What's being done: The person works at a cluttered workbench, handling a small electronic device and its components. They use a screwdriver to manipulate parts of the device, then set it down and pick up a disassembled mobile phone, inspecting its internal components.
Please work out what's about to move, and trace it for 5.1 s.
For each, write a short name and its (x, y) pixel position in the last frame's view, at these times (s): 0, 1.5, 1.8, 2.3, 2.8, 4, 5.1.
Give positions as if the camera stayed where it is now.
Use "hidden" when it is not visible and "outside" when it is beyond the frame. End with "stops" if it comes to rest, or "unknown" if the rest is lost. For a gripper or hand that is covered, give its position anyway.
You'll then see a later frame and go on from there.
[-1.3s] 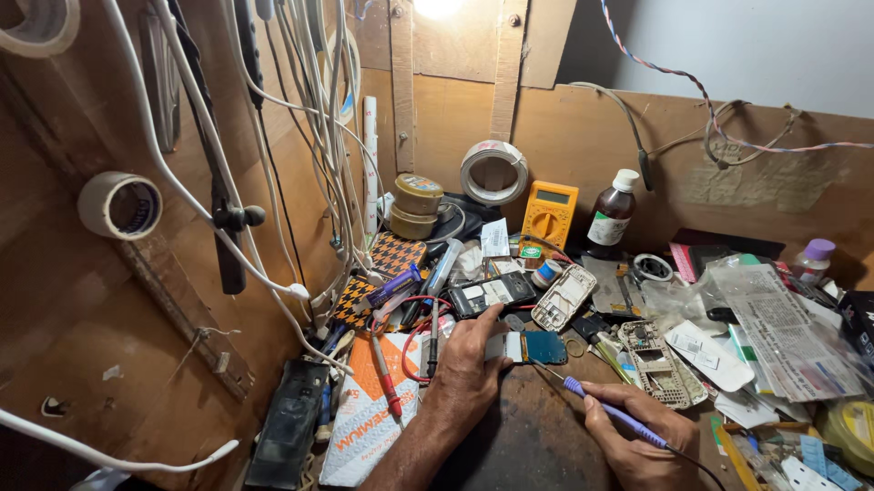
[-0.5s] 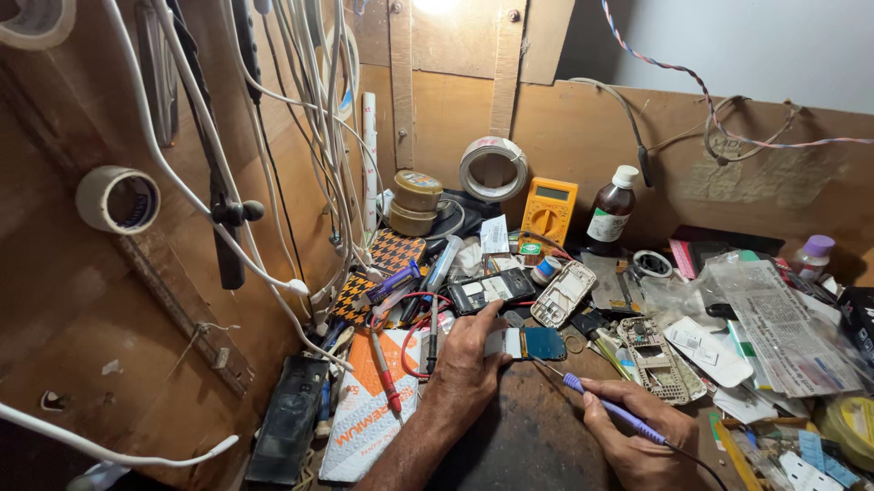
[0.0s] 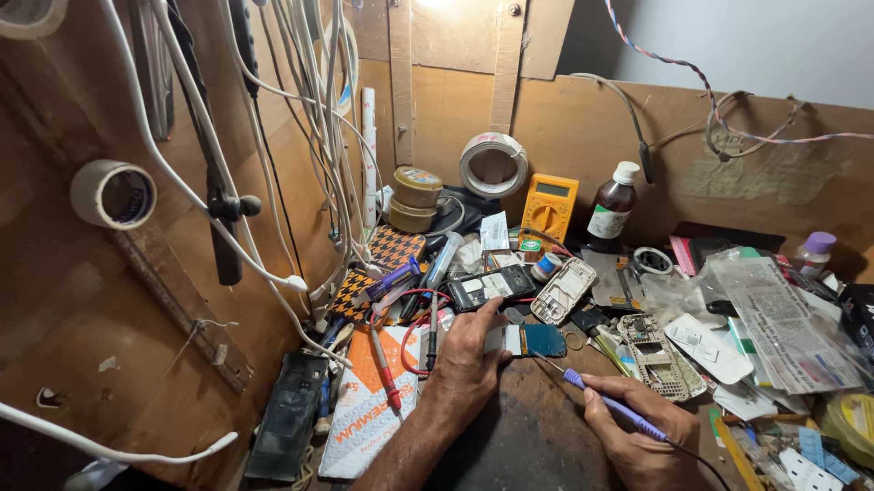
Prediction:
purple-handled soldering iron: (602, 400) (599, 395) (599, 394) (600, 394) (600, 393) (600, 392) (593, 385)

